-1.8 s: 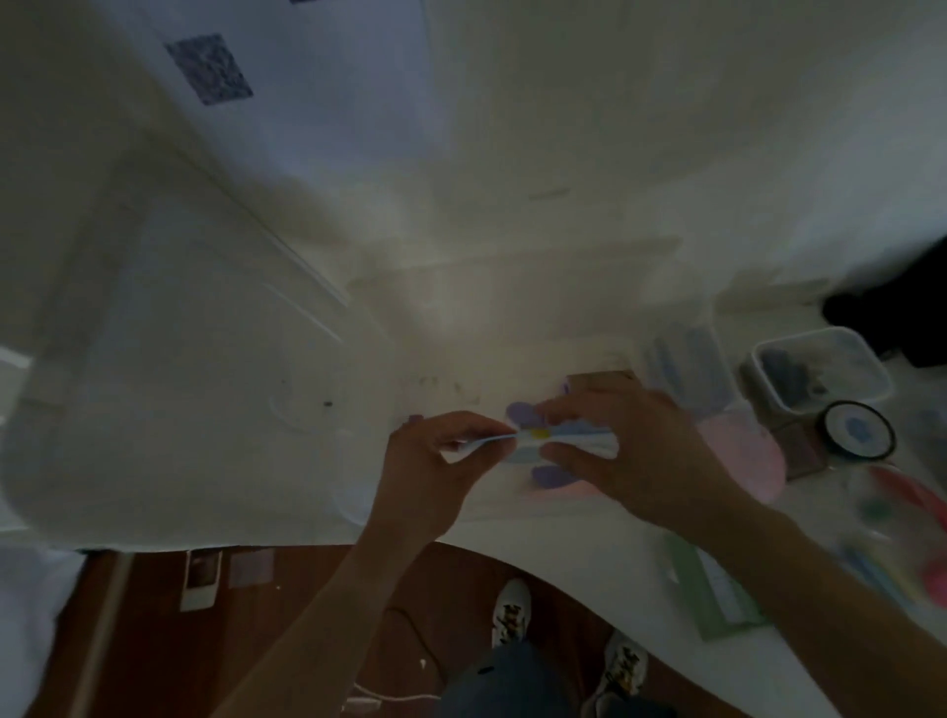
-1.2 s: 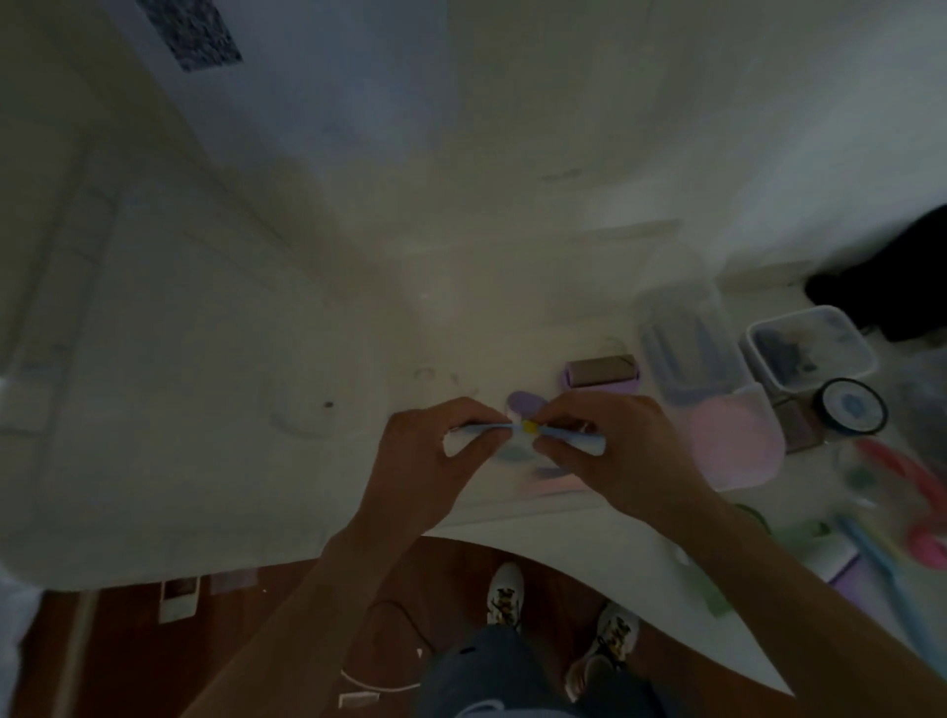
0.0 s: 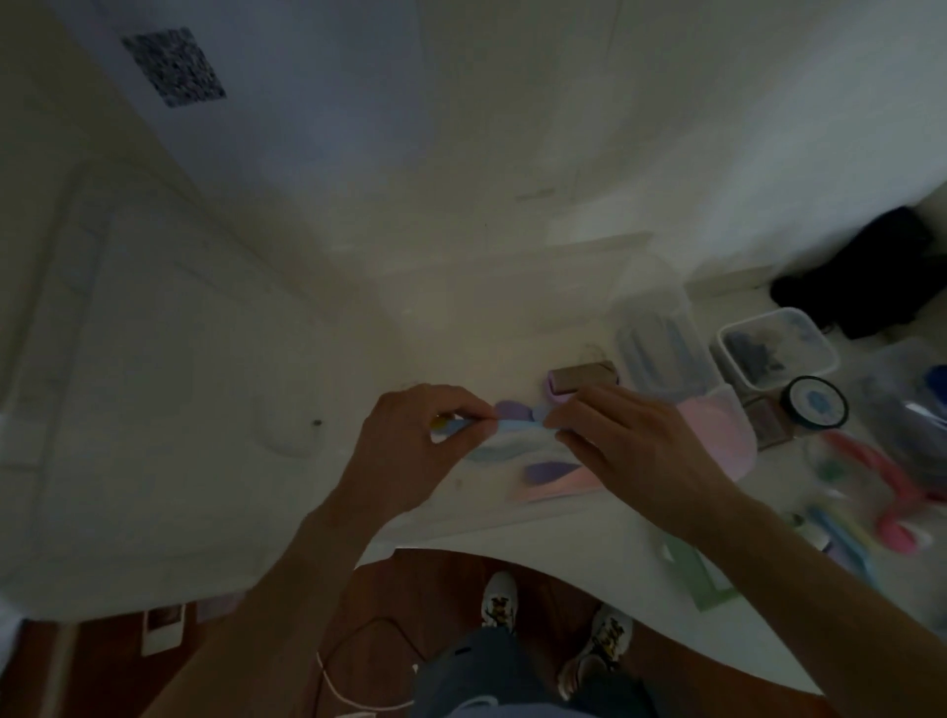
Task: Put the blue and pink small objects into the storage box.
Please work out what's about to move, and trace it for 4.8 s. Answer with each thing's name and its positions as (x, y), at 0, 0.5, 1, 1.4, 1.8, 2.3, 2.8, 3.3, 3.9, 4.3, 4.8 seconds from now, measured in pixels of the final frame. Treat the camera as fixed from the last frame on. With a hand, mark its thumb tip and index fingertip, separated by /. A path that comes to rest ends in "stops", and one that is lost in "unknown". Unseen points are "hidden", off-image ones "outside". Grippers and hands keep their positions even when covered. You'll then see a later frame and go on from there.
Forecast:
clear zip bag with blue seal: (515, 441) (511, 468) (526, 452) (534, 432) (532, 429) (506, 423) (461, 424) (461, 428) (452, 415) (457, 405) (467, 419)
small blue brush: (555, 419) (555, 419) (555, 419) hidden hidden hidden (528, 414) (580, 417) (464, 414) (456, 402) (466, 416)
small light purple brush: (516, 410) (516, 410) (516, 410) (516, 410) (516, 410) (516, 410) (516, 410) (516, 410) (522, 406) (525, 404) (545, 406)
left hand: (493, 424)/(496, 417) (488, 455)/(497, 446) (500, 452)/(504, 443) (486, 419)/(495, 419) (474, 420)/(503, 416) (449, 407)/(468, 401) (429, 428)/(440, 401) (436, 441)/(441, 399) (447, 437)/(446, 394) (426, 432)/(428, 389) (429, 441)/(434, 400)
right hand: (560, 428)/(559, 427) (586, 460)/(553, 452) (564, 436)/(574, 449) (605, 422)/(579, 422) (594, 439)/(563, 406) (574, 405)/(559, 389) (550, 418)/(542, 395) (549, 383)/(543, 368) (479, 390)/(477, 381) (529, 391)/(540, 384) (558, 403)/(561, 396)

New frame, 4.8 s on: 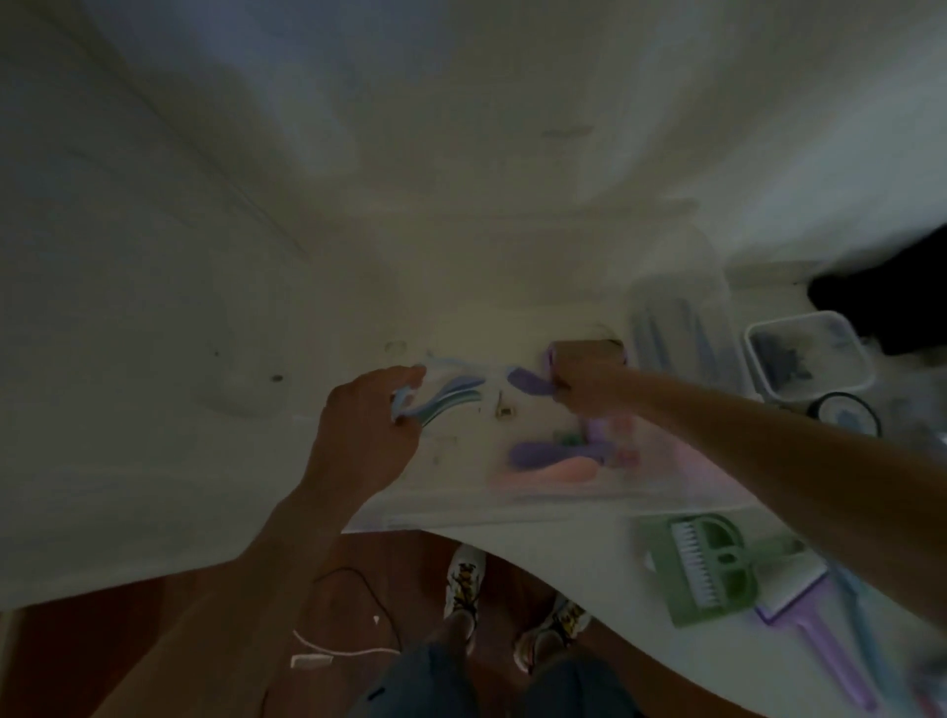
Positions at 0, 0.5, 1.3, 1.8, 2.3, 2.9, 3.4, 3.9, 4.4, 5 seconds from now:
clear zip bag with blue seal: (451, 395) (452, 397) (469, 399) (467, 421) (470, 406) (497, 414) (485, 388) (462, 394) (501, 396) (533, 434)
small light purple brush: (542, 386) (529, 451) (459, 398) (464, 413) (486, 413) (504, 420) (482, 390) (463, 396) (508, 411) (524, 414)
small dark purple brush: (555, 453) (536, 462) (468, 435) (468, 445) (484, 437) (506, 443) (481, 403) (451, 407) (515, 431) (530, 435)
small pink brush: (552, 474) (552, 474) (552, 474) (552, 474) (552, 474) (552, 474) (552, 474) (567, 417) (499, 388) (523, 415)
left hand: (405, 415)/(417, 369) (412, 416)/(425, 369) (443, 438)/(460, 373) (446, 431)/(470, 367) (451, 412)/(468, 366) (473, 412)/(490, 377) (439, 391)/(450, 353) (418, 400)/(430, 362) (480, 408)/(500, 362) (513, 429)/(554, 388)
right hand: (557, 386)/(562, 378) (558, 459)/(549, 438) (491, 402)/(450, 388) (508, 415)/(490, 403) (490, 426)/(474, 377) (507, 421)/(487, 387) (600, 423)/(591, 417) (597, 405)/(597, 404) (565, 403)/(562, 401) (505, 430)/(529, 413)

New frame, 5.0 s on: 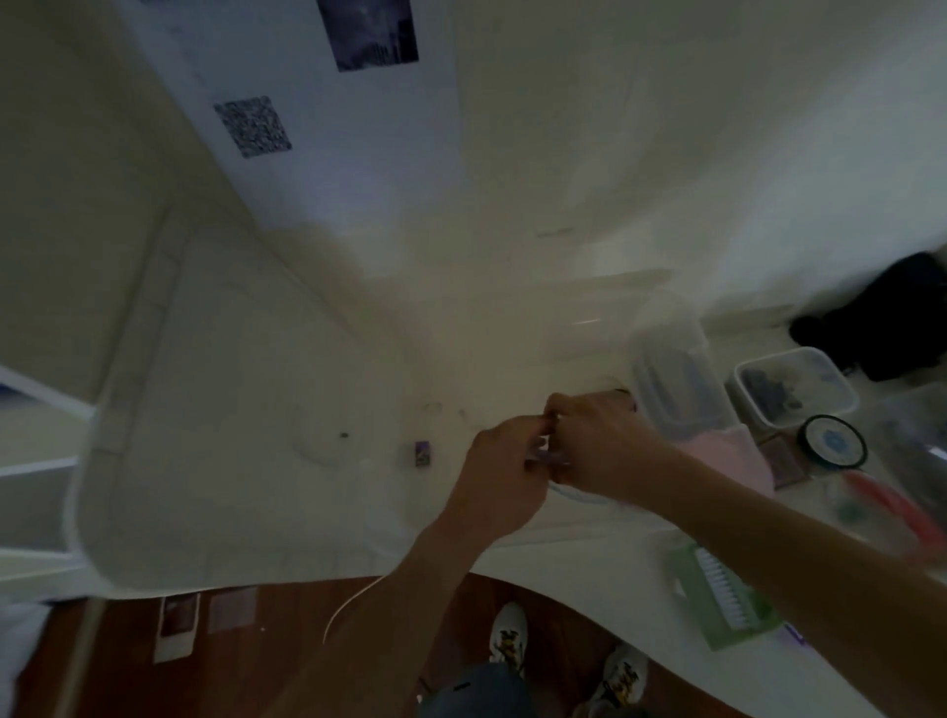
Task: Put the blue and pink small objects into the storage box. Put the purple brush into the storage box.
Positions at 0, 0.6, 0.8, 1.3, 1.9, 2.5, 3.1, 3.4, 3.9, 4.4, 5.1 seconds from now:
clear zip bag with blue seal: (553, 462) (562, 447) (567, 449) (550, 453) (539, 413) (661, 577) (585, 562) (589, 569) stops
small light purple brush: (544, 444) (559, 443) (561, 455) (552, 435) (541, 408) (681, 567) (600, 549) (621, 540) hidden hidden hidden
small dark purple brush: (545, 451) (560, 451) (561, 463) (547, 442) (528, 414) (654, 577) (588, 574) (581, 581) stops
small pink brush: (543, 443) (566, 463) (570, 470) (558, 467) (536, 429) (670, 597) (594, 563) (599, 570) stops
small gold binder clip: (534, 459) (534, 459) (534, 459) (534, 459) (534, 459) (534, 459) (534, 459) (534, 459) hidden hidden (661, 395)
small green clip: (602, 483) (602, 483) (602, 483) (602, 483) (602, 483) (602, 483) (602, 483) (602, 483) (602, 483) (631, 455) (693, 396)
small pink clips: (648, 481) (648, 481) (648, 481) (648, 481) (648, 481) (648, 481) (648, 481) (648, 481) (648, 481) (648, 487) (779, 421)
left hand: (537, 458)/(566, 422) (524, 458)/(529, 409) (509, 437)/(509, 424) (519, 428)/(520, 425) (456, 378)/(445, 378) (582, 625)/(554, 526) (573, 591)/(515, 550) (567, 570)/(562, 573) (545, 472)/(549, 437) (585, 460)/(573, 455) (709, 400)/(679, 403)
right hand: (530, 460)/(549, 447) (593, 424)/(601, 415) (580, 436)/(575, 408) (524, 424)/(530, 415) (644, 402)/(652, 388) (801, 577)/(796, 573) (630, 597)/(657, 550) (738, 547)/(732, 523) (639, 479)/(638, 464) (626, 508)/(628, 494) (729, 411)/(707, 402)

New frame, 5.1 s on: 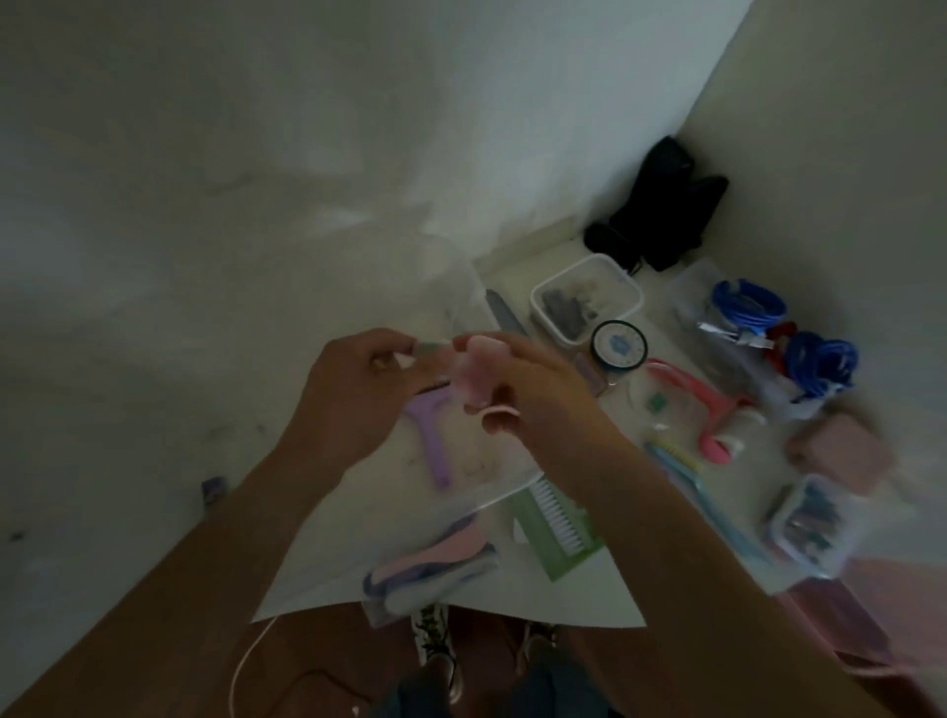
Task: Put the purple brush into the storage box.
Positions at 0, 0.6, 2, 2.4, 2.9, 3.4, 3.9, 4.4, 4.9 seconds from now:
small gold binder clip: (402, 360) (725, 508) hidden hidden (520, 316) stops
small green clip: (431, 352) (743, 522) (760, 449) (745, 459) (653, 397) (636, 393) stops
small pink clips: (478, 370) (799, 508) (783, 410) (769, 440) (691, 407) (665, 401) stops
small purple rectangular item: (215, 491) (215, 491) (215, 491) (215, 491) (215, 491) (215, 491) (215, 491) (256, 468) (296, 445)
left hand: (451, 351)/(428, 362) (759, 495)/(771, 496) (529, 320)/(505, 310) (623, 304)/(613, 292) (660, 400)/(643, 415) (692, 404)/(700, 409) (445, 393)/(446, 385) (219, 495)/(219, 435) (306, 458)/(287, 430)
right hand: (471, 359)/(453, 354) (749, 464)/(733, 448) (793, 372)/(737, 384) (772, 412)/(754, 402) (713, 392)/(698, 357) (820, 407)/(804, 396) (551, 391)/(535, 366) (342, 452)/(334, 431) (372, 449)/(374, 437)

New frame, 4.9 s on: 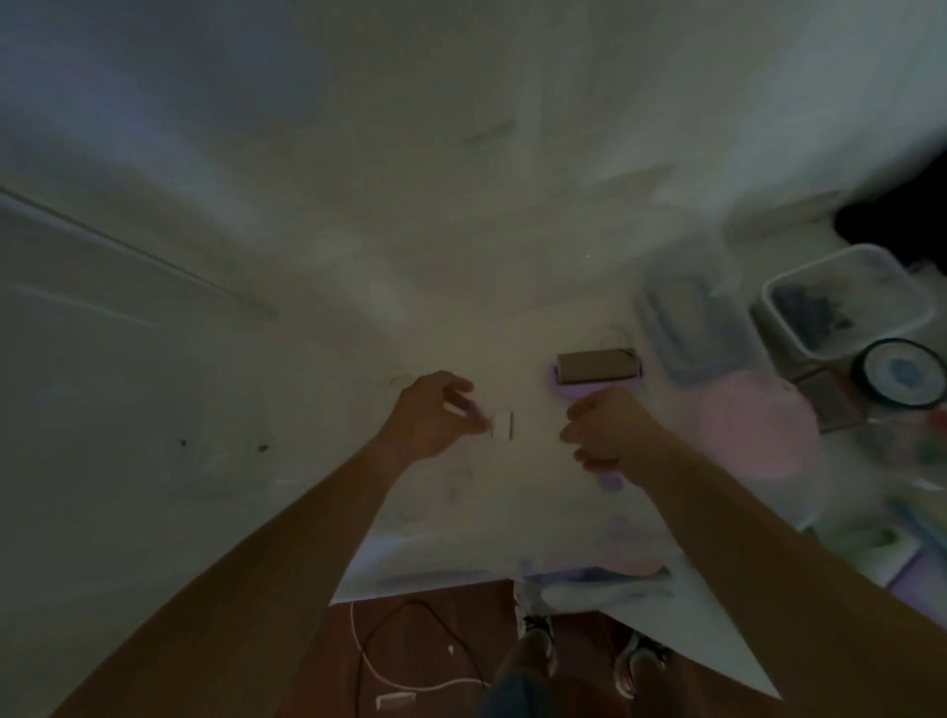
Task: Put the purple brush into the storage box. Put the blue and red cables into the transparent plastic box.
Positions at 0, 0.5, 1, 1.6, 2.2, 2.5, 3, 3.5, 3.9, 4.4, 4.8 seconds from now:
purple lint roller with brown roll: (599, 380) (599, 383) (606, 353) outside (838, 482) (813, 478) stops
small purple rectangular item: (471, 410) (827, 346) outside outside (867, 344) (715, 314) (706, 317) (706, 317) hidden hidden hidden
left hand: (487, 427)/(470, 395) (637, 418)/(587, 422) (652, 415)/(657, 423) outside (887, 573)/(866, 561) (855, 555)/(833, 530) (907, 484)/(849, 439) outside outside outside outside
right hand: (558, 435)/(560, 422) (807, 359)/(805, 336) outside outside outside (779, 314)/(780, 309) outside outside outside outside outside

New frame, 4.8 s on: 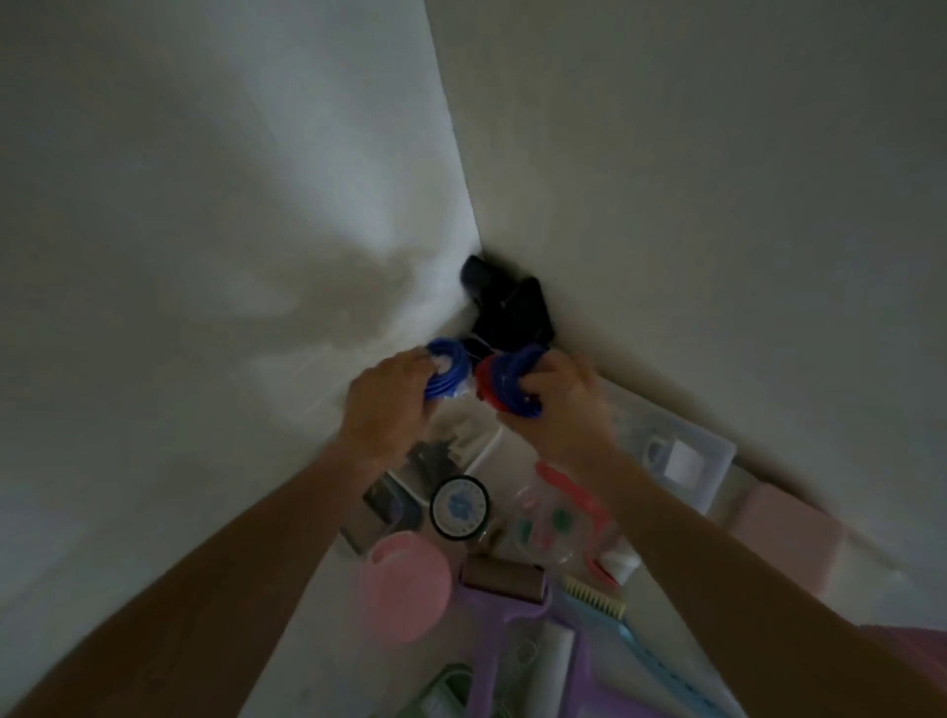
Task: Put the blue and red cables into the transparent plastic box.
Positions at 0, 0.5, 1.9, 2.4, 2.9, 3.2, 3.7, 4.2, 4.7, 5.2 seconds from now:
small coiled blue cable: (444, 369) (405, 427) (412, 414) stops
large coiled blue cable: (518, 380) (471, 417) (519, 451) (519, 451) (519, 451) (520, 435) (520, 434) (566, 390) (582, 383) (571, 392)
coiled red cable: (490, 380) (440, 415) (465, 396) (465, 396) (465, 396) (465, 396) (465, 396) (465, 396) (465, 396) (482, 416)
long transparent box with hinged lid: (654, 441) (654, 441) (654, 441) (633, 416) (631, 412) (633, 414) (638, 396) stops
left hand: (441, 391)/(430, 368) (388, 459)/(404, 415) (536, 425)/(558, 385) (551, 406)/(560, 385) (563, 424)/(542, 325) (519, 417)/(514, 392) (523, 418)/(521, 408) (570, 372)/(552, 364) (519, 361)/(532, 354) (473, 409)/(472, 397)
right hand: (498, 409)/(518, 400) (476, 440)/(481, 421) (680, 544)/(678, 485) (666, 470)/(661, 445) (717, 414)/(717, 401) (756, 430)/(745, 408) (618, 420)/(640, 394) (549, 416)/(565, 361) (600, 380)/(597, 384) (584, 386)/(612, 404)

